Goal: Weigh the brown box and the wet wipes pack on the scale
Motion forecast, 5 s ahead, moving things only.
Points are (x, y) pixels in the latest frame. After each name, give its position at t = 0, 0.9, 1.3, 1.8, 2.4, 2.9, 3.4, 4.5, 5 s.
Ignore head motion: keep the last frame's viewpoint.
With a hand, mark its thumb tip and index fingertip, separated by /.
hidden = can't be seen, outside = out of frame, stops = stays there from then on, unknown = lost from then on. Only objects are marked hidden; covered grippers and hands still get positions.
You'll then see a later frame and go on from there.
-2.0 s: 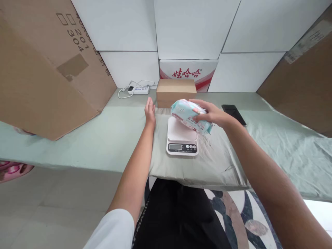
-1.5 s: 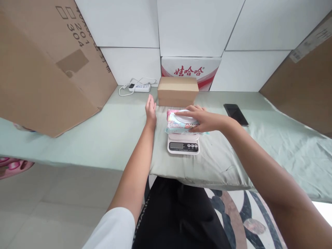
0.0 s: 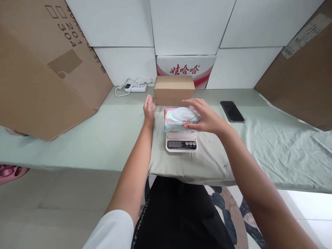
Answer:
wet wipes pack: (183, 119) (201, 108) (209, 103) (217, 102) stops
small brown cardboard box: (174, 91) (174, 91) (174, 91) (174, 90) (190, 109) (189, 112) (187, 112) (189, 98) (167, 88)
left hand: (147, 97)/(148, 92) (139, 96)/(142, 92) (141, 94)/(144, 91) (154, 95)/(155, 92) (151, 131)/(158, 120) (154, 135)/(158, 124) (142, 131)/(146, 121) (146, 110)/(156, 103) (141, 93)/(147, 93)

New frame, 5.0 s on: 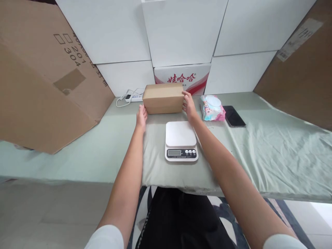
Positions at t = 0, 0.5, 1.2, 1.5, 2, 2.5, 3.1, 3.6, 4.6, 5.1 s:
wet wipes pack: (213, 109) (213, 109) (212, 113) (196, 117) (177, 133) (177, 134) (178, 134) (184, 134) (208, 113) (215, 110)
left hand: (139, 104)/(146, 103) (135, 105)/(137, 104) (139, 107)/(139, 104) (140, 107)/(140, 103) (140, 108)/(140, 104) (141, 109)/(141, 104) (141, 107)/(142, 104) (140, 107)/(141, 104) (141, 106)/(143, 103) (145, 104)/(147, 102)
right hand: (184, 95)/(181, 93) (195, 96)/(204, 85) (208, 109)/(210, 105) (198, 116)/(194, 101) (182, 137)/(165, 122) (171, 136)/(165, 122) (172, 140)/(165, 121) (180, 132)/(176, 119) (199, 104)/(208, 100) (183, 94)/(181, 88)

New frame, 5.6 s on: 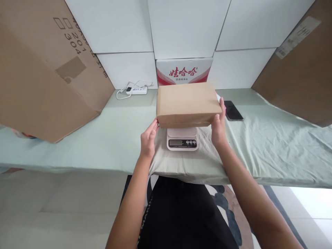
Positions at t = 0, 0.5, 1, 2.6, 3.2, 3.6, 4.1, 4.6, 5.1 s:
wet wipes pack: (218, 100) (218, 100) (218, 100) (218, 100) (218, 100) (218, 100) (210, 104) (210, 103) hidden
small brown cardboard box: (188, 106) (189, 113) (187, 114) (185, 89) (170, 92) stops
left hand: (153, 128)/(158, 117) (153, 134)/(156, 123) (146, 133)/(146, 119) (149, 99)/(153, 91) (150, 95)/(151, 93) (138, 99)/(140, 93) (140, 98)/(143, 93) (141, 98)/(143, 94) (142, 98)/(145, 95)
right hand: (215, 116)/(220, 98) (215, 123)/(218, 106) unknown

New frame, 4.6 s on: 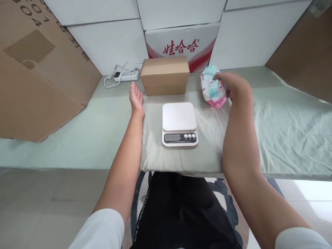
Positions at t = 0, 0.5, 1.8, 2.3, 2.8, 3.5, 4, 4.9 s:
wet wipes pack: (215, 87) hidden (177, 113) (177, 113) (177, 113) (176, 110) (220, 89) (228, 93)
small brown cardboard box: (165, 76) (165, 76) (165, 76) (165, 76) (165, 76) (165, 76) (165, 76) (170, 66)
left hand: (128, 84)/(132, 79) (130, 84)/(135, 80) (133, 84)/(137, 79) (132, 84)/(137, 79) (133, 82)/(137, 78) (134, 82)/(137, 78) (136, 83)/(138, 80) (140, 79)/(144, 73)

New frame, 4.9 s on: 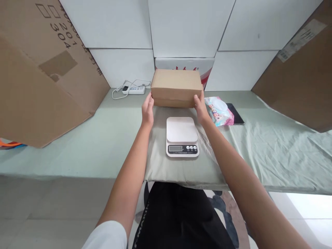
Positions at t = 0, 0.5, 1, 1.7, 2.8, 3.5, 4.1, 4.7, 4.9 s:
wet wipes pack: (219, 111) (219, 111) (219, 111) (219, 111) (219, 111) (211, 107) (185, 126) stops
small brown cardboard box: (176, 88) (191, 117) (190, 118) (189, 119) (171, 96) stops
left hand: (152, 97)/(154, 91) (154, 139)/(157, 129) (154, 140)/(156, 127) (153, 138)/(155, 124) (140, 99)/(140, 96) (139, 101)/(141, 97) (140, 101)/(142, 96) (142, 100)/(144, 95) (146, 99)/(149, 95)
right hand: (192, 94)/(193, 85) (214, 133)/(218, 113) (214, 133)/(217, 114) (227, 130)/(221, 117) (201, 91)/(208, 82) (208, 105)/(206, 94) (183, 135)/(165, 117) (193, 101)/(188, 91) (203, 100)/(202, 99)

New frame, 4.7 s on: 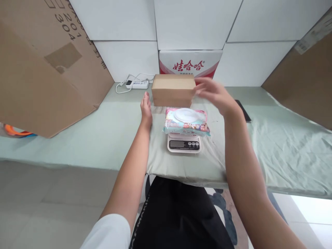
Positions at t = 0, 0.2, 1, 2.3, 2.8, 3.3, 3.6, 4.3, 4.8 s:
wet wipes pack: (187, 121) (187, 121) (187, 121) (216, 101) (225, 103) stops
small brown cardboard box: (173, 91) (173, 91) (173, 91) (173, 91) (173, 90) (187, 82) (192, 107) (191, 114) (191, 114)
left hand: (144, 94)/(147, 90) (148, 94)/(152, 89) (151, 94)/(155, 90) (148, 95)/(151, 91) (149, 94)/(153, 90) (154, 100)/(155, 89) (154, 134)/(156, 116) (152, 133)/(156, 120) (147, 131)/(152, 117)
right hand: (196, 96)/(192, 84) (207, 96)/(207, 94) (200, 100)/(199, 100) (211, 97)/(220, 92) (196, 85)/(192, 82) unknown

